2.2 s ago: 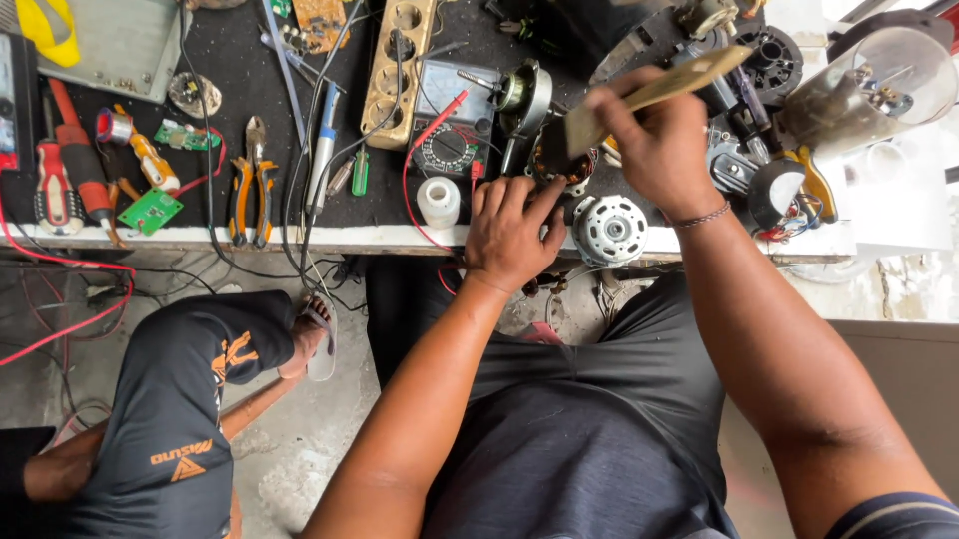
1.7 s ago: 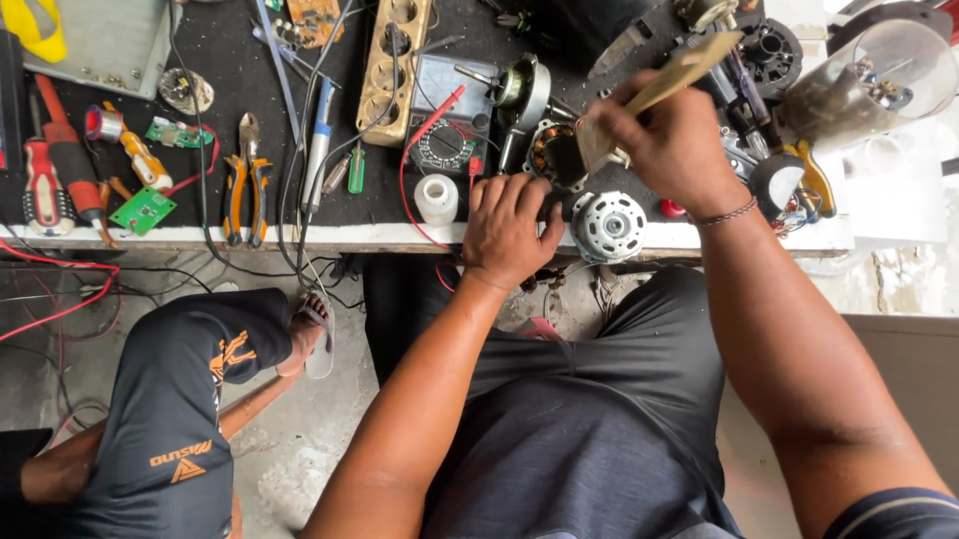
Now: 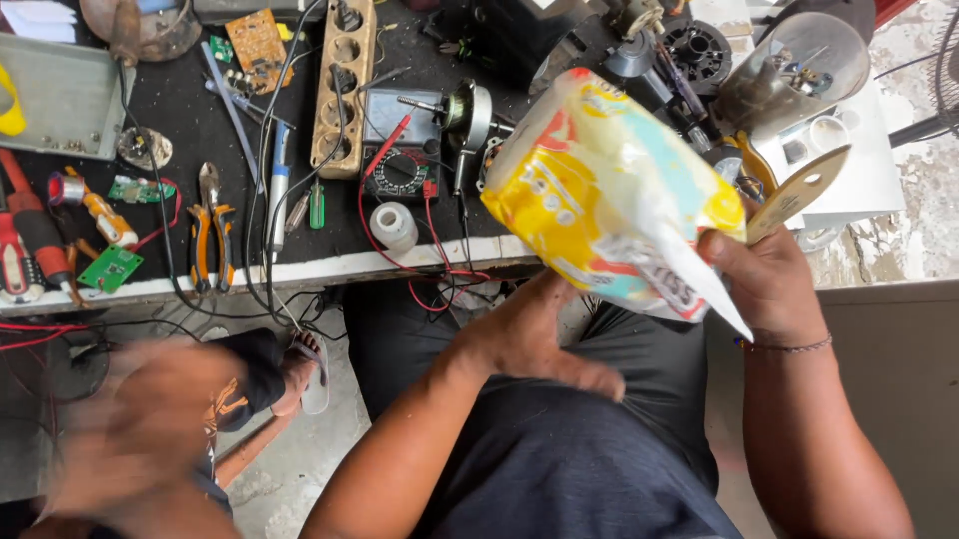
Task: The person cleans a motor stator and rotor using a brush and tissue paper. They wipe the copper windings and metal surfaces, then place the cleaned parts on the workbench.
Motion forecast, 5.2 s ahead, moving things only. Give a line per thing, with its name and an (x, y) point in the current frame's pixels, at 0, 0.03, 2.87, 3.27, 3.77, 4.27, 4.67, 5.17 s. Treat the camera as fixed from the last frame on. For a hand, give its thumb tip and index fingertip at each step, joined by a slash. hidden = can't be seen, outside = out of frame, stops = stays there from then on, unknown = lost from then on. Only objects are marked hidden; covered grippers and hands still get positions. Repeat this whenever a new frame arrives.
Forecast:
wooden-handled paintbrush: (757, 228) (754, 229) (944, 230) (725, 257) (705, 306) (777, 330) (788, 326) (789, 323)
yellow plastic tissue pack: (607, 195) (604, 197) outside (639, 22) stops
white tissue: (704, 284) (704, 284) (799, 188) (633, 244) (644, 297) (710, 304) (716, 298) (719, 295)
rotor with shaft and metal housing: (468, 114) (468, 114) (468, 114) (468, 114) (468, 114) (471, 120) (470, 114) (447, 64)
left hand: (618, 389)/(641, 269) (613, 376)/(637, 261) (763, 2)/outside (619, 255)/(629, 226) (503, 199)/(495, 146) (461, 164)/(480, 88) (469, 153)/(468, 83) (474, 85)/(432, 56)
right hand: (706, 248)/(675, 200) (698, 246)/(673, 204) (879, 192)/(900, 186) (643, 290)/(658, 241) (646, 304)/(653, 283) (717, 320)/(744, 306) (725, 316)/(748, 305) (729, 314)/(748, 300)

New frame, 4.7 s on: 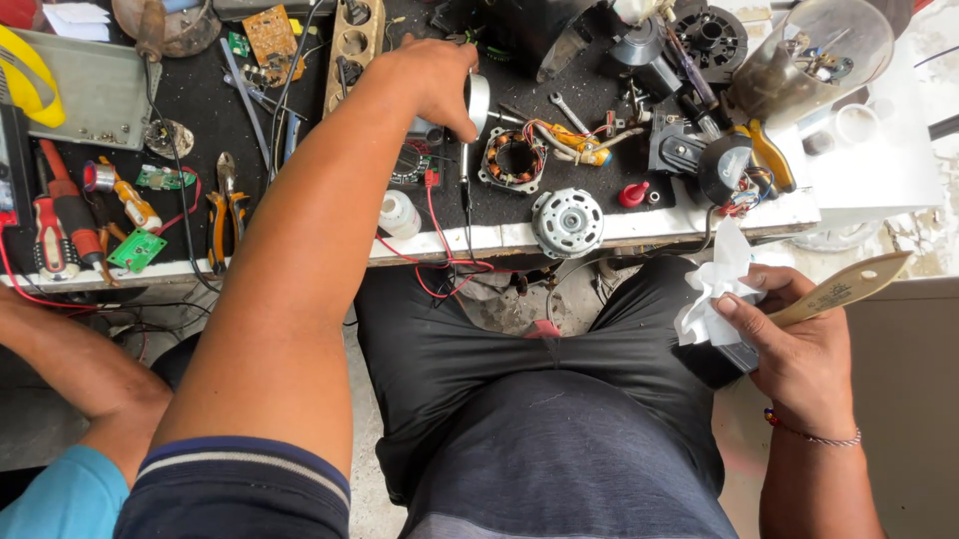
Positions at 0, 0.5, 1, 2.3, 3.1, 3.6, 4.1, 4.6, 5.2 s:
wooden-handled paintbrush: (787, 316) (787, 313) (756, 282) (681, 268) (672, 262) (665, 260) (728, 256) (717, 264) (668, 280)
white tissue: (718, 287) (720, 284) (694, 262) (611, 243) (614, 275) (615, 284) (672, 250) (648, 260) (615, 268)
rotor with shaft and metal housing: (474, 102) (448, 52) (509, 83) (567, 188) (572, 207) (579, 204) (555, 183) (554, 189) (566, 201)
left hand: (470, 141)/(471, 72) (470, 72)/(432, 44) (486, 80)/(510, 69) (602, 217)/(578, 171) (589, 219)/(565, 178) (590, 224)/(563, 174) (561, 204)/(545, 167) (563, 203)/(551, 177) (582, 216)/(553, 178)
right hand: (723, 304)/(747, 294) (726, 302)/(746, 289) (709, 259)/(743, 248) (617, 240)/(623, 236) (614, 246)/(635, 234) (613, 246)/(631, 237) (689, 242)/(690, 204) (666, 253)/(674, 235) (602, 258)/(620, 235)

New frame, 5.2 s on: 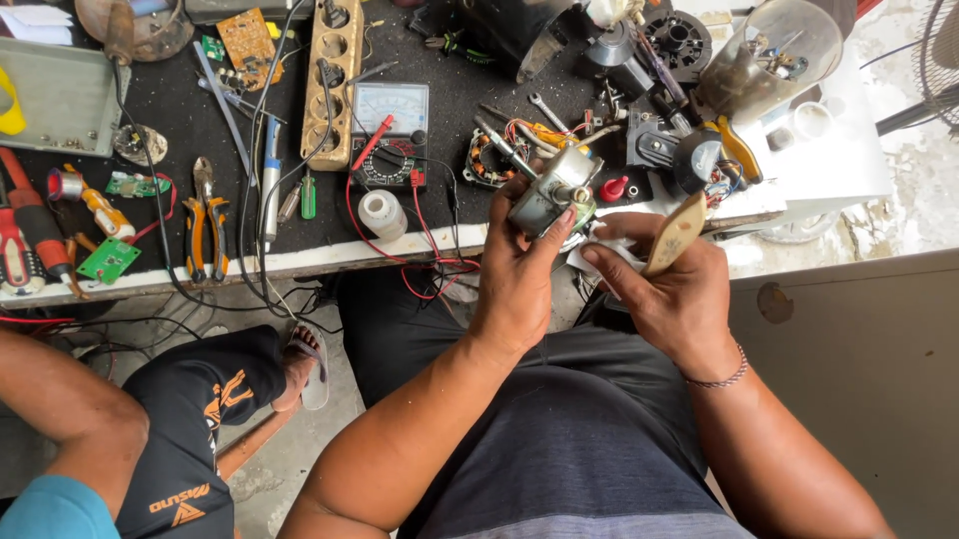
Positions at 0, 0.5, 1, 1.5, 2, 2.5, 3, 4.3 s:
wooden-handled paintbrush: (653, 266) (631, 266) (633, 263) (639, 274) (583, 293) (596, 325) (670, 301) (676, 260)
white tissue: (602, 258) (598, 261) (595, 266) (601, 263) (552, 287) (546, 318) (624, 281) (639, 241)
rotor with shaft and metal housing: (553, 195) (556, 198) (558, 197) (523, 171) (519, 157) (469, 112) (459, 48) (480, 74)
left hand: (569, 208)/(540, 173) (570, 219)/(540, 166) (568, 213)/(545, 166) (510, 180)/(514, 163) (490, 168)/(562, 139) (456, 111)/(460, 113) (460, 44)/(445, 56) (479, 88)/(467, 39)
right hand: (590, 248)/(605, 226) (583, 242)/(595, 233) (587, 243)/(603, 239) (599, 248)/(615, 231) (538, 278)/(549, 263) (546, 324)/(549, 300) (624, 281)/(634, 265) (638, 236)/(657, 217)

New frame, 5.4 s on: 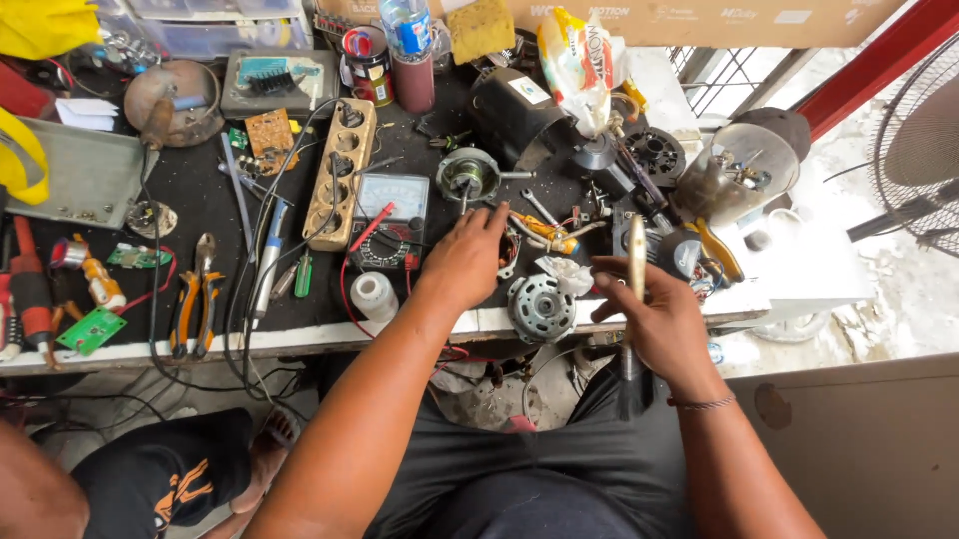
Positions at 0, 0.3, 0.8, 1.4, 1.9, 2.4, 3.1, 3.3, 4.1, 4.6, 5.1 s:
wooden-handled paintbrush: (634, 307) (690, 330) (692, 348) (680, 340) (686, 297) (668, 162) (535, 174) stops
white tissue: (566, 274) (566, 274) (566, 274) (566, 274) (566, 274) (566, 274) (566, 274) (567, 263) (520, 218) (520, 245) (529, 292)
stator with copper windings: (505, 252) (507, 252) (512, 257) (514, 243) (508, 242) (501, 239) (503, 230) (503, 233) (490, 238) (478, 235) (487, 235)
left hand: (497, 276)/(504, 204) (492, 288)/(512, 201) (513, 288)/(526, 201) (528, 230)/(510, 189) (505, 232)/(502, 202) (486, 227)/(500, 204) (494, 228)/(504, 206) (492, 228)/(503, 206) (501, 231)/(503, 209) (511, 231)/(511, 205) (504, 226)/(506, 204)
right hand: (593, 273)/(596, 274) (653, 290)/(638, 273) (672, 300)/(642, 297) (721, 289)/(659, 288) (680, 287)/(677, 276) (628, 154)/(634, 159) (578, 255)/(574, 234) (582, 269)/(574, 251) (516, 228)/(524, 202) (508, 258)/(517, 240) (525, 293)/(531, 278)

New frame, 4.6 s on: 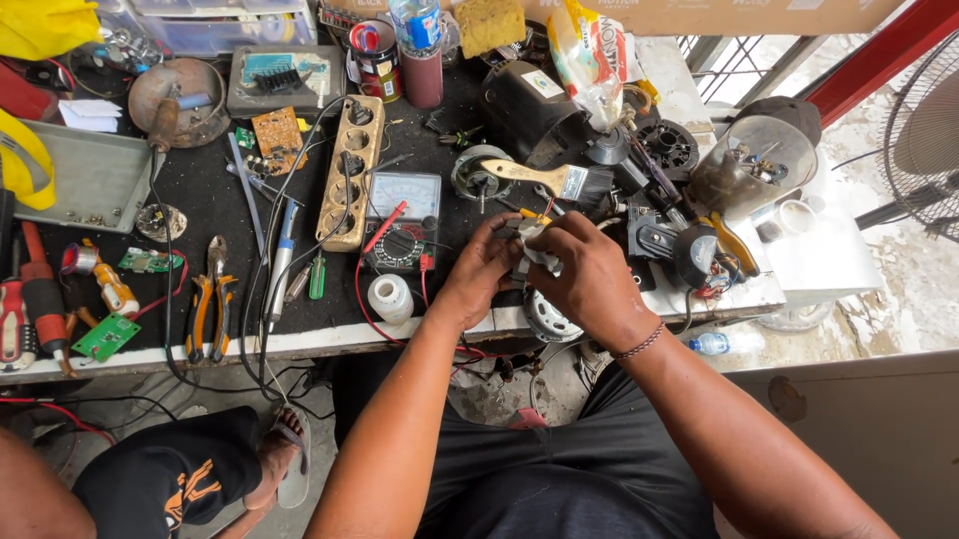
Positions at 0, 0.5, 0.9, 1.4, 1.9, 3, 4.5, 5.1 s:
white tissue: (536, 252) (545, 298) (591, 261) (553, 265) (572, 264) (524, 217) (539, 221) (567, 228)
left hand: (527, 237)/(524, 211) (518, 232)/(518, 210) (504, 228)/(513, 212) (501, 225)/(511, 208) (493, 221)/(509, 210) (494, 236)/(516, 207) (470, 217)/(506, 234) (465, 216)/(518, 230)
right hand: (523, 265)/(533, 247) (540, 300)/(546, 284) (602, 267)/(587, 242) (547, 284)/(554, 255) (559, 272)/(563, 256) (541, 234)/(534, 218) (542, 231)/(541, 222) (575, 228)/(571, 203)

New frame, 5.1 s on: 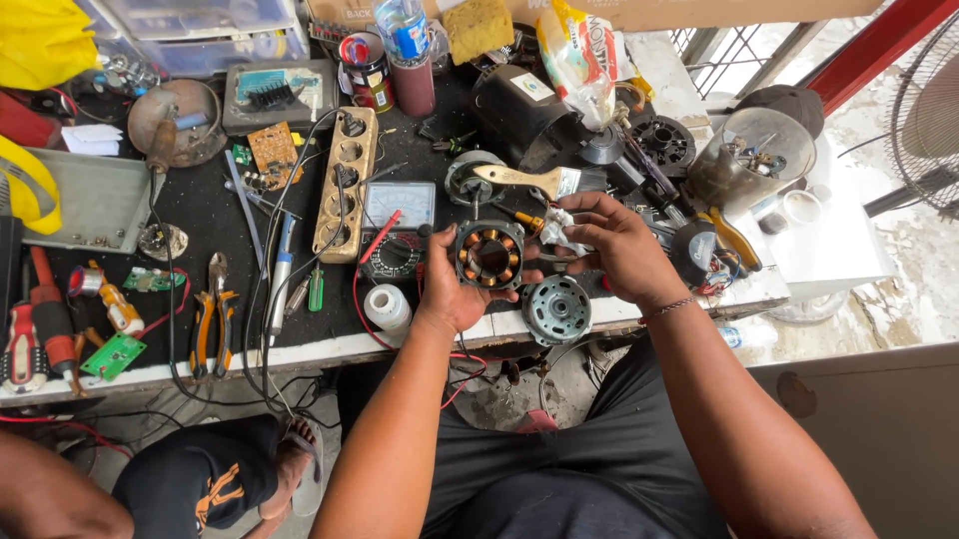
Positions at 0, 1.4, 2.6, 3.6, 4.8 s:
white tissue: (559, 229) (538, 262) (568, 232) (574, 266) (587, 213)
left hand: (456, 221)/(510, 233) (456, 220)/(488, 230) (459, 218)/(514, 220) (460, 210)/(512, 220) (453, 214)/(519, 231)
right hand: (567, 229)/(562, 204) (531, 267)/(534, 261) (576, 234)/(576, 221) (553, 271)/(553, 262) (592, 201)/(587, 187)

